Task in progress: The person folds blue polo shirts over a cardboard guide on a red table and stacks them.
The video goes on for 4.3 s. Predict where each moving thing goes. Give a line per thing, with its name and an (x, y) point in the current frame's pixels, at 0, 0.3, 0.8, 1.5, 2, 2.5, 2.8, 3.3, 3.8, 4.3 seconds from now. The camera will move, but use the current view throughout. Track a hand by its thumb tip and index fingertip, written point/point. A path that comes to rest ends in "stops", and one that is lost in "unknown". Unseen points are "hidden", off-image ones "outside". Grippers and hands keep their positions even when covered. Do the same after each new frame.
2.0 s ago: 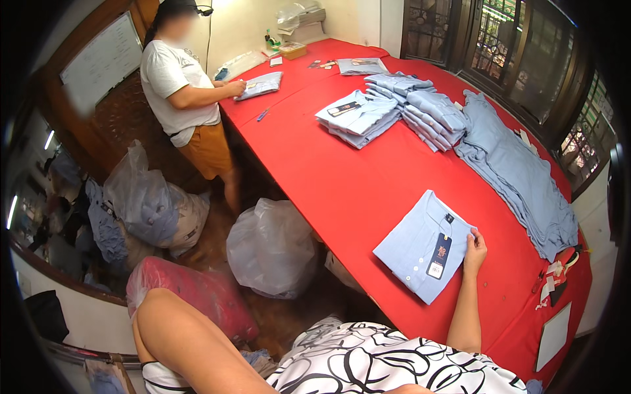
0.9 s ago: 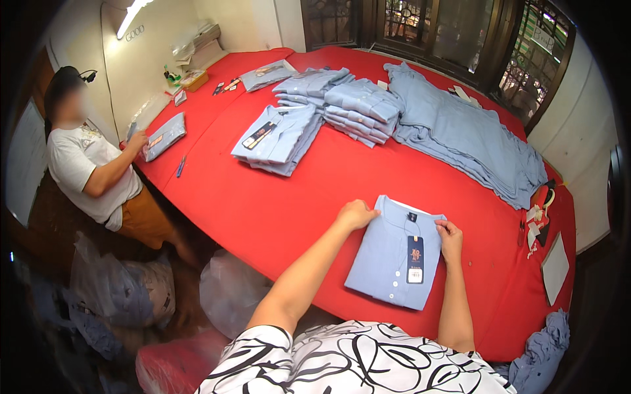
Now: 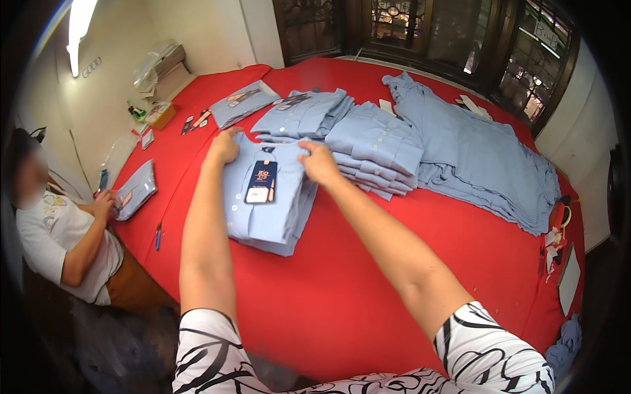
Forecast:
light blue polo shirt: (264, 189) (275, 204) (275, 203) (261, 197) stops
light blue polo shirt: (473, 148) (473, 148) (473, 148) (492, 157) (440, 337) (437, 344) (434, 389) (431, 309) (411, 295) (418, 291)
left hand: (237, 152)/(241, 132) (245, 161)/(255, 145) (252, 162)/(243, 159) (329, 169)/(330, 156) (460, 287)/(460, 269) (393, 309)/(381, 289) (249, 342)/(242, 330) (419, 277)/(413, 251) (398, 220)/(388, 197) (339, 348)/(320, 349)
right hand: (299, 161)/(300, 148) (304, 183)/(306, 162) (300, 193)/(301, 171) (464, 165)/(466, 163) (500, 375)/(501, 373) (411, 379)/(406, 372) unknown

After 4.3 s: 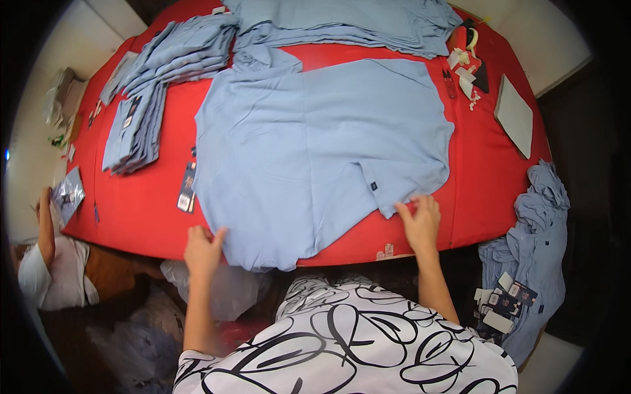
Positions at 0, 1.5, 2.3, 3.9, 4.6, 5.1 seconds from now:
light blue polo shirt: (311, 153) (321, 166) stops
cardboard guide sheet: (514, 115) (514, 115) (514, 115) (238, 159) stops
left hand: (220, 225)/(207, 232) (239, 83)/(229, 68) (201, 134)/(188, 124) (190, 209)/(183, 210) (218, 182)/(202, 174) (245, 171)/(218, 159)
right hand: (403, 201)/(414, 199) (391, 82)/(401, 67) (469, 83)/(471, 79) (278, 118)/(262, 120) (269, 115)/(259, 118) (267, 89)/(260, 79)

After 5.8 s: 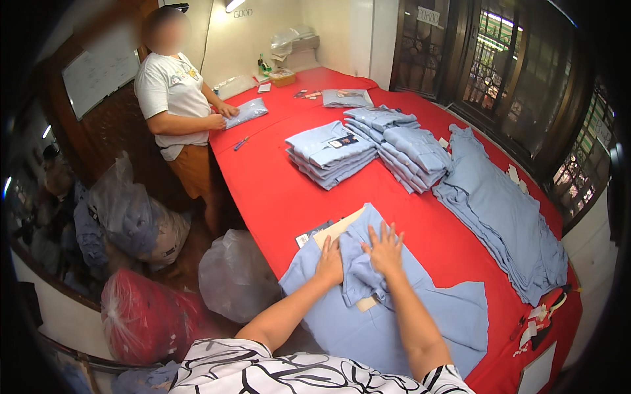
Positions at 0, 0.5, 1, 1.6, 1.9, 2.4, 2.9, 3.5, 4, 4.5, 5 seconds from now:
light blue polo shirt: (385, 305) (386, 303) (396, 306) (399, 309) (379, 316) (384, 322) (381, 317) (390, 313) (399, 314) (383, 315) (374, 323)
cardboard guide sheet: (335, 230) (335, 229) (341, 225) (341, 225) (341, 225) (346, 223) (342, 223) (336, 223) (341, 230) (340, 266) (340, 266)
left hand: (350, 261)/(347, 242) (345, 257)/(351, 228) (348, 255)/(363, 246) (354, 256)/(356, 247) (348, 257)/(349, 246) (347, 251)/(359, 240) (346, 251)/(359, 239) (351, 254)/(356, 249) (358, 258)/(361, 254) (336, 265)/(349, 248) (332, 265)/(341, 249)
right hand: (366, 240)/(378, 222) (394, 265)/(393, 249) (481, 299)/(485, 285) (504, 325)/(509, 320) (467, 377)/(475, 366) (492, 344)/(494, 341) (456, 377)/(461, 376) (462, 348)/(474, 342) (354, 324)/(355, 310) (426, 324)/(437, 315) (302, 342)/(306, 346)

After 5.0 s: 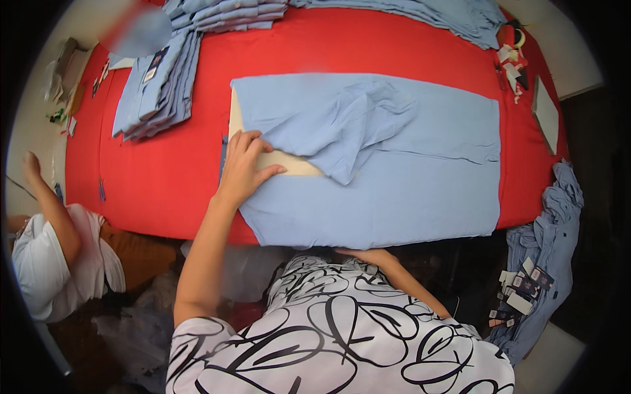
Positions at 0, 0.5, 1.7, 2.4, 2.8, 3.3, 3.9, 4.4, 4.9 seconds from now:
light blue polo shirt: (365, 163) (333, 162) (382, 122) (357, 110) (373, 117) (386, 111) (399, 109) (400, 114) (382, 110)
cardboard guide sheet: (286, 164) hidden (246, 101) stops
left hand: (277, 169)/(266, 147) (241, 111)/(253, 117) (252, 111)/(239, 116) (270, 99)/(258, 101) (265, 106)/(252, 104) (254, 91)/(249, 95) (329, 88)/(324, 71) (396, 112)/(395, 84) (389, 104)/(390, 81)
right hand: (339, 250)/(343, 244) (334, 78)/(296, 90) (487, 122)/(492, 114) (325, 21)/(323, 17) (379, 95)/(358, 85) (403, 140)/(398, 127) (393, 123)/(394, 101) (488, 123)/(503, 122) (454, 103)/(462, 91)

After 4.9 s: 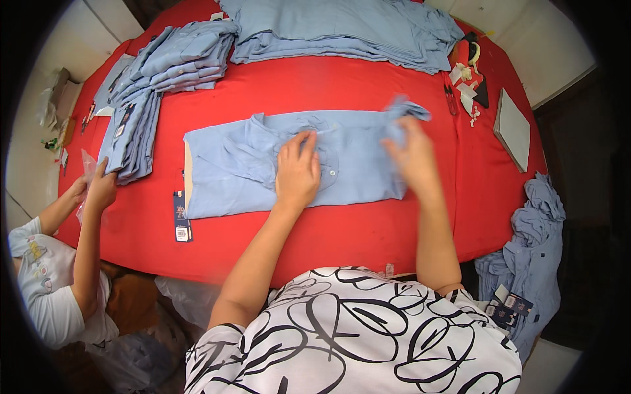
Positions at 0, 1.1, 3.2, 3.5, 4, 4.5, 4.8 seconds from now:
light blue polo shirt: (306, 163) (289, 160) (229, 167) (235, 164) (274, 171) (287, 174) (289, 177)
cardboard guide sheet: (187, 172) (187, 172) (174, 151) (180, 151) (221, 191) (235, 209) (235, 204)
left hand: (313, 155)/(313, 132) (314, 198)/(308, 193) (200, 157)/(192, 152) (200, 166)/(190, 165) (239, 191)/(229, 198) (316, 184)/(294, 145) (319, 189)/(289, 145)
right hand: (384, 146)/(395, 130) (379, 154)/(388, 144) (361, 153)/(355, 121) (331, 156)/(329, 137) (308, 137)/(307, 116) (317, 150)/(316, 144) (320, 143)/(321, 146)

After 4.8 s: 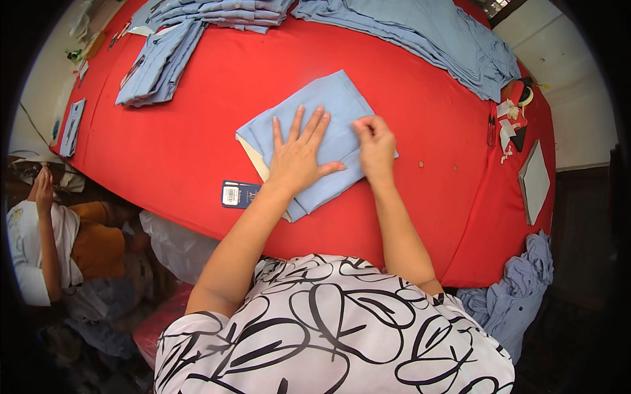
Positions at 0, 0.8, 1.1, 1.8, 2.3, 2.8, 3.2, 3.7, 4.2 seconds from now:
red and black thread snips: (491, 129) (491, 129) (492, 125) (363, 130) (374, 125) (365, 131) (351, 136) (335, 143) (333, 153)
left hand: (342, 168)/(326, 114) (345, 126)/(346, 120) (342, 126)/(340, 125) (341, 122)/(338, 124) (345, 129)/(341, 127) (317, 126)/(315, 127) (314, 149)/(313, 144) (310, 154)/(307, 147) (307, 153)/(304, 152)
right hand: (358, 122)/(358, 126) (363, 126)/(367, 115) (489, 126)/(496, 127) (362, 140)/(364, 126) (367, 134)/(372, 122) (363, 138)/(367, 129) (346, 143)/(351, 131) (332, 151)/(340, 137) (329, 162)/(336, 150)

